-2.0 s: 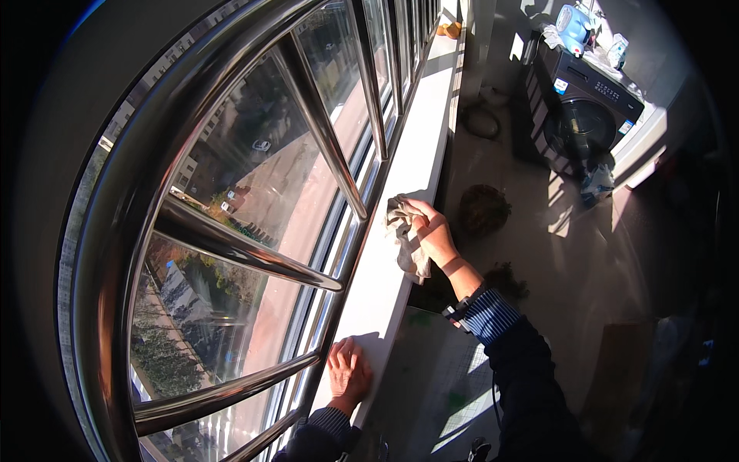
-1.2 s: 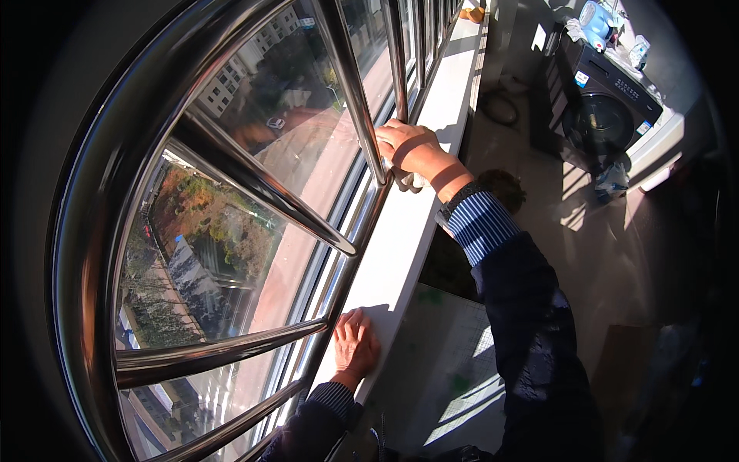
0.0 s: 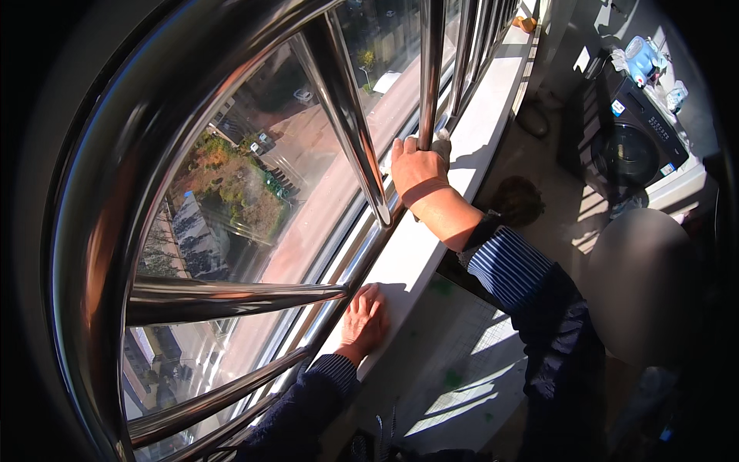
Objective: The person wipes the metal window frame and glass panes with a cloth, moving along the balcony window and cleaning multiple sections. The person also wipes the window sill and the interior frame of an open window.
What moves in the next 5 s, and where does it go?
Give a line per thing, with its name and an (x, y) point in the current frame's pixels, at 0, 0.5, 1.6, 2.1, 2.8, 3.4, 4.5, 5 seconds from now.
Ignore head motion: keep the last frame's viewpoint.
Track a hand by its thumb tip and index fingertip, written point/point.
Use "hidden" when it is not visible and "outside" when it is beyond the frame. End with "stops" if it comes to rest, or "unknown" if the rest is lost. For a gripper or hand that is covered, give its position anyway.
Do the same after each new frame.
crumpled beige cleaning cloth: (434, 143) (442, 226) (399, 195) (414, 171) (392, 219) (297, 352) (280, 426) (284, 360)
left hand: (384, 313)/(382, 292) (386, 313)/(384, 291) (379, 319)/(380, 299) (383, 317)/(382, 296) (387, 307)/(386, 290) (334, 434)/(335, 428) outside outside
right hand: (403, 168)/(405, 146) (451, 200)/(451, 198) (395, 185)/(393, 169) (419, 142)/(413, 139) (384, 198)/(384, 185) (304, 354)/(298, 341) (298, 429)/(281, 425) (286, 366)/(288, 351)

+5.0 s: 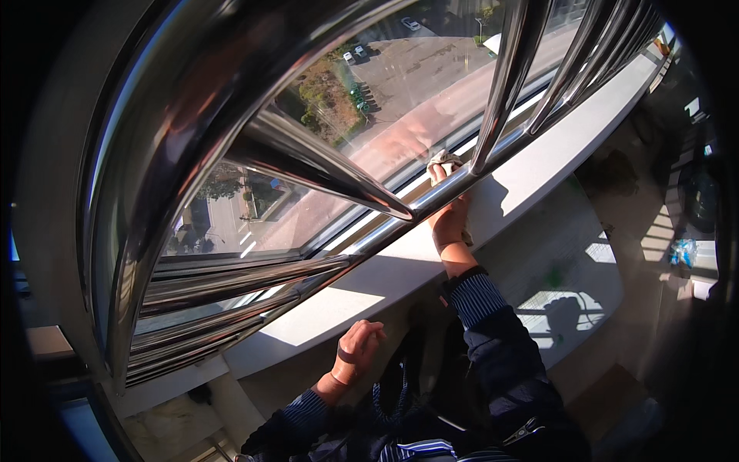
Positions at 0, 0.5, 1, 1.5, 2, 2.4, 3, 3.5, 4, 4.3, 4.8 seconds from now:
crumpled beige cleaning cloth: (443, 171) (365, 298) (390, 225) (334, 281) (324, 300) (382, 309) (471, 172) (468, 177) (420, 241) (481, 177) (467, 242)
left hand: (373, 334)/(380, 327) (328, 339)/(333, 333) (332, 342)/(336, 335) (324, 343)/(326, 338) (308, 344)/(309, 341) (302, 345)/(304, 342) (301, 312)/(288, 296) (299, 297)/(296, 286) stops
right hand: (446, 176)/(449, 164) (317, 266)/(318, 256) (392, 233)/(396, 215) (334, 280)/(333, 264) (334, 320)/(319, 307) (393, 306)/(386, 287) (459, 191)/(448, 157) (468, 191)/(450, 160) (425, 227)/(416, 196) (460, 195)/(441, 162) (483, 229)/(477, 202)

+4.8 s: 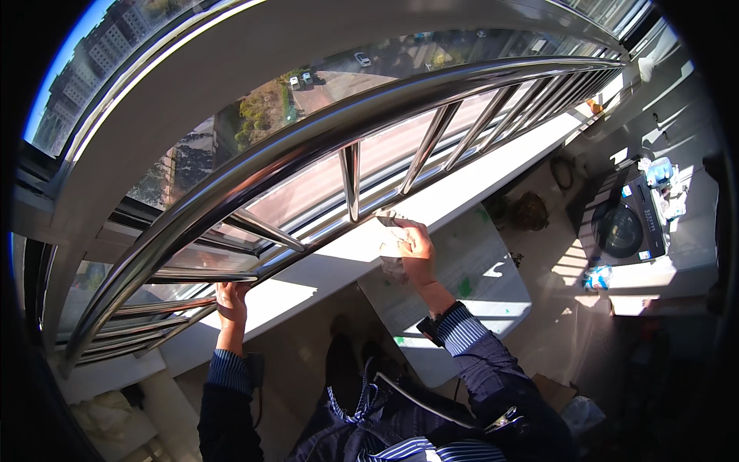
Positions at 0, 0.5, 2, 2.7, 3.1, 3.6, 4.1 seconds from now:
crumpled beige cleaning cloth: (391, 245) (405, 234) (343, 253) (340, 260) (329, 253) (339, 230) (298, 284)
left hand: (241, 285)/(241, 276) (241, 286)/(241, 276) (258, 282)/(252, 273) stops
right hand: (404, 236)/(401, 215) (409, 227)/(405, 203) (337, 247)/(323, 227) (318, 238)/(315, 236) (327, 252)/(313, 234) (339, 239)/(333, 218) (305, 281)/(301, 256)

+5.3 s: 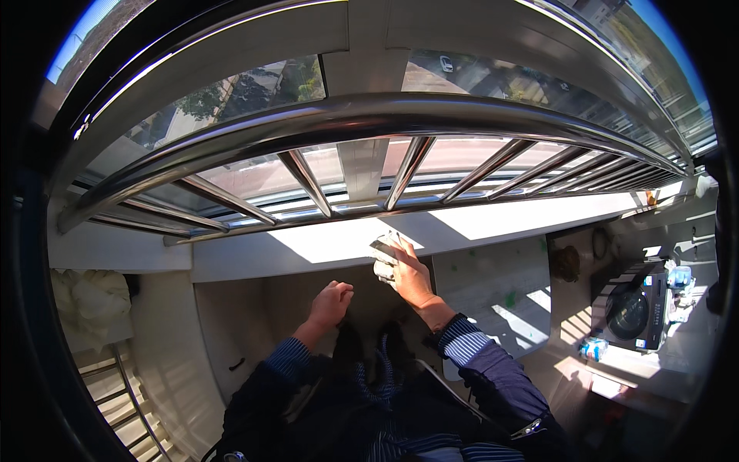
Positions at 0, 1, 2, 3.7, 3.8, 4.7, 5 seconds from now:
crumpled beige cleaning cloth: (386, 256) (349, 216) (353, 228) (323, 231) (323, 228) (309, 214) (327, 226)
left hand: (352, 292)/(349, 288) (344, 232)/(356, 225) (336, 223)/(350, 218) (321, 205)/(322, 194) (322, 209)/(324, 197) (326, 228)/(320, 212) (331, 225)/(335, 209)
right hand: (388, 261)/(384, 239) (356, 229)/(351, 196) (333, 204)/(331, 204) (378, 252)/(368, 236) (378, 247)/(367, 232) (361, 221)/(348, 200) (360, 222)/(347, 201)

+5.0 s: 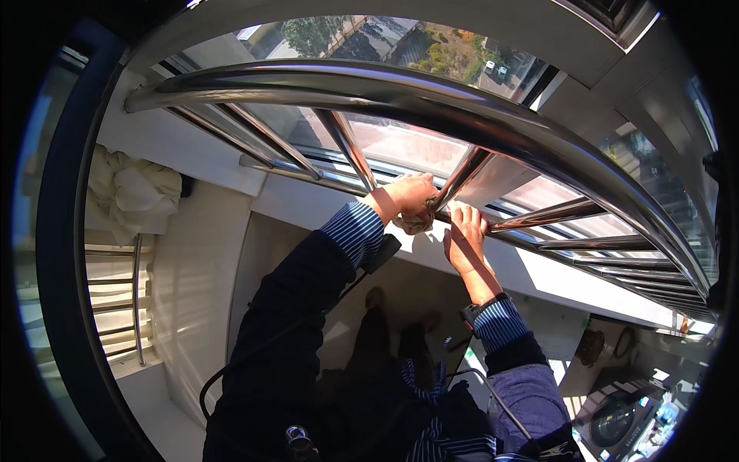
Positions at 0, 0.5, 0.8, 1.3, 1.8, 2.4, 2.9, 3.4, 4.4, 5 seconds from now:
crumpled beige cleaning cloth: (418, 216) (385, 224) (370, 189) (377, 192) (384, 237) (387, 243) (379, 239) (385, 229) (387, 226) (396, 232)
left hand: (423, 217)/(432, 203) (372, 235)/(373, 219) (374, 213)/(363, 177) (375, 208)/(381, 183) (380, 243)/(374, 231) (379, 256)/(371, 230) (347, 227)/(376, 214) (367, 219)/(384, 218) (379, 216)/(380, 215) (386, 222)/(389, 219)
right hand: (453, 228)/(451, 203) (447, 232)/(451, 205) (446, 233)/(451, 206) (449, 232)/(452, 204) (449, 231)/(452, 204) (397, 219)/(397, 219) (391, 223)/(391, 217) (380, 203)/(380, 178) (382, 205)/(380, 177) (398, 208)/(387, 183)

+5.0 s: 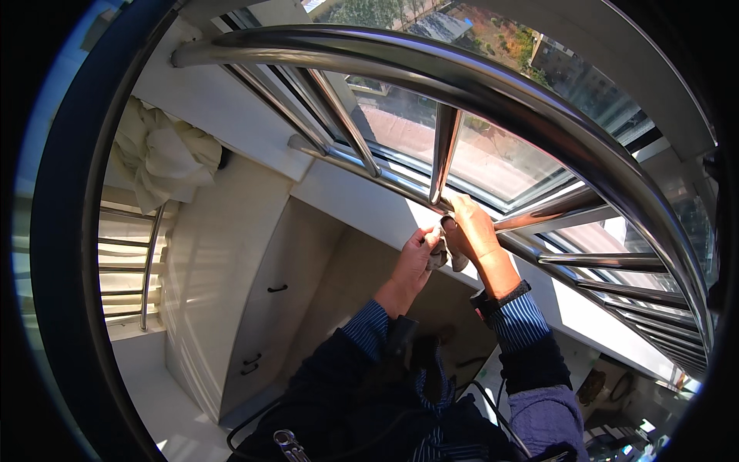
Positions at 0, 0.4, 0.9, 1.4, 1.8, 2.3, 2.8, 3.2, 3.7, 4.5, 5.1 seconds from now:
crumpled beige cleaning cloth: (445, 245) (431, 238) (431, 235) (434, 241) (431, 263) (400, 253) (396, 204) (389, 220) (399, 229) (376, 211) (370, 250)
left hand: (436, 233)/(439, 230) (429, 223)/(433, 219) (425, 224)/(429, 221) (420, 224)/(432, 221) (425, 242)/(439, 237) (394, 237)/(396, 234) (384, 205)/(387, 204) (385, 208)/(389, 206) (394, 204)/(407, 206) (361, 192)/(373, 191) (360, 235)/(360, 226)
right hand: (451, 220)/(445, 193) (426, 205)/(426, 201) (427, 207)/(427, 195) (433, 212)/(439, 185) (431, 236)/(444, 199) (408, 251)/(409, 223) (391, 209)/(398, 179) (397, 195)/(401, 168) (394, 189)/(402, 161) (375, 179)/(382, 148) (389, 255)/(396, 218)

